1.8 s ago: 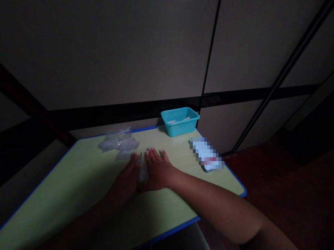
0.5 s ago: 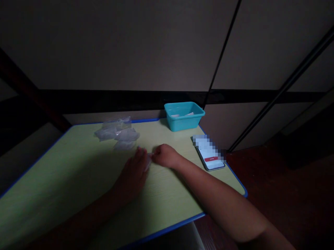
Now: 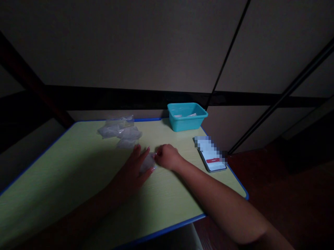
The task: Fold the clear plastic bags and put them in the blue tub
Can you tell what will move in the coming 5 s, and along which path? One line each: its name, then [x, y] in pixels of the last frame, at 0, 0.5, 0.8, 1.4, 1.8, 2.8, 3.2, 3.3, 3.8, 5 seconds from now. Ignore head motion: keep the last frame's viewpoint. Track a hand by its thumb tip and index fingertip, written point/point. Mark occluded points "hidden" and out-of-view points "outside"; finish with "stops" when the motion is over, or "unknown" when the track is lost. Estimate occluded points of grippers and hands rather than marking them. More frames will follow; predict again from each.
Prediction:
small folded clear plastic bag: [149, 162] [147, 163] [145, 164] [143, 167] [141, 167] [140, 170] [140, 169] [141, 167] [143, 171] [144, 169]
left hand: [151, 167]/[148, 150] [143, 185]/[152, 169] [146, 187]/[152, 173] [146, 198]/[152, 174] [148, 206]/[150, 176] [145, 200]/[147, 177] [142, 196]/[145, 175] [142, 197]/[145, 177] [142, 189]/[143, 166] [135, 172]/[141, 160]
right hand: [153, 157]/[156, 158] [154, 157]/[158, 159] [144, 160]/[143, 149] [142, 167]/[137, 155] [141, 170]/[136, 153] unknown

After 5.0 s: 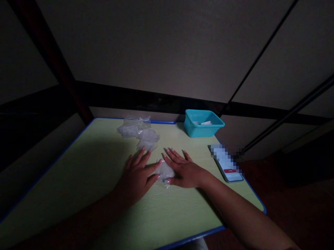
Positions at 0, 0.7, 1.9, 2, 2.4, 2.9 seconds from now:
left hand: [156, 174]/[161, 162] [154, 169]/[151, 165] [156, 171]/[154, 165] [156, 171]/[154, 165] [156, 173]/[156, 165] [157, 165]/[157, 171]
right hand: [166, 184]/[164, 156] [167, 179]/[163, 153] [160, 163]/[163, 160] [160, 165]/[163, 161] [163, 166]/[164, 164] [166, 162]/[167, 161]

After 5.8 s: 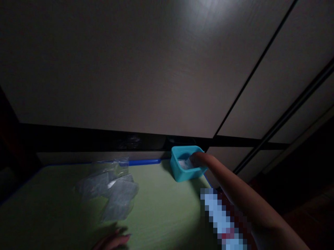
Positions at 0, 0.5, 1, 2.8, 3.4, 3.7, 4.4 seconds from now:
clear glove-shaped plastic bag: [123, 192] [123, 192] [123, 192] outside outside outside outside
right hand: [191, 166]/[191, 163] [188, 168]/[188, 165] [189, 157]/[190, 155] [158, 239]/outside outside [156, 244]/outside outside

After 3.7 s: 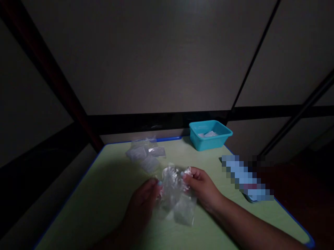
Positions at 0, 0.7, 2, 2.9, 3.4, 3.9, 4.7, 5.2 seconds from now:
clear glove-shaped plastic bag: [176, 194] [172, 195] [176, 195] [180, 192] [173, 197] [171, 204] [174, 205] [174, 206]
left hand: [164, 184]/[162, 191] [149, 172]/[152, 180] [165, 182]/[164, 185] [159, 184]/[153, 187] [153, 183]/[151, 185] [160, 199]/[154, 190] [166, 205]/[173, 190] [168, 227]/[172, 183]
right hand: [182, 175]/[187, 184] [200, 204]/[199, 206] [192, 162]/[185, 169] [189, 169]/[194, 172] [190, 169]/[194, 172] [195, 175]/[195, 178] [198, 176]/[197, 179] [189, 180]/[189, 174]

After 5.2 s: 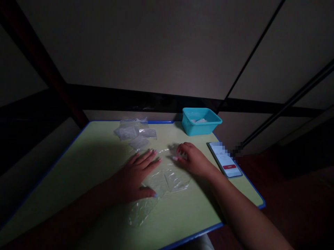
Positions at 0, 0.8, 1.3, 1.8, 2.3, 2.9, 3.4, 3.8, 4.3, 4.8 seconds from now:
clear glove-shaped plastic bag: [161, 181] [160, 182] [163, 184] [160, 185] [158, 182] [156, 181] [165, 173] [165, 172] [166, 174] [164, 178]
left hand: [154, 196]/[161, 161] [152, 203]/[161, 164] [152, 202]/[160, 163] [154, 186]/[155, 154] [146, 198]/[152, 158] [139, 163]/[141, 151] [139, 178]/[136, 174] [136, 167]/[135, 171] [148, 174]/[154, 166] [149, 206]/[158, 163]
right hand: [176, 159]/[177, 154] [176, 202]/[178, 198] [167, 171]/[164, 150] [162, 186]/[163, 151] [168, 191]/[165, 152] [172, 189]/[168, 150] [181, 181]/[178, 146] [179, 183]/[176, 148] [176, 185]/[174, 147] [176, 192]/[172, 151]

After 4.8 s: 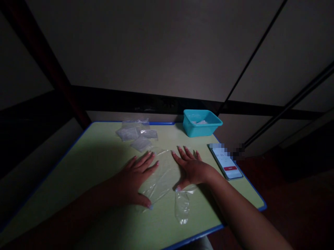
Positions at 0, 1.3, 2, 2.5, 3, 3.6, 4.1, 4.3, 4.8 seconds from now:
clear glove-shaped plastic bag: [165, 179] [156, 187] [159, 186] [167, 185] [161, 177] [169, 181] [163, 174] stops
left hand: [150, 207]/[159, 164] [144, 159]/[141, 161] [152, 177]/[158, 161] [161, 205]/[171, 189] [168, 248]/[189, 215] [164, 193]/[173, 175] [166, 216]/[183, 194] [166, 236]/[184, 202] [162, 237]/[181, 202]
right hand: [177, 193]/[173, 152] [167, 197]/[168, 155] [171, 191]/[171, 152] [170, 178]/[169, 153] [171, 172]/[172, 149] [173, 177]/[172, 149] [177, 173]/[174, 149] [176, 174]/[174, 150] [175, 170]/[175, 149]

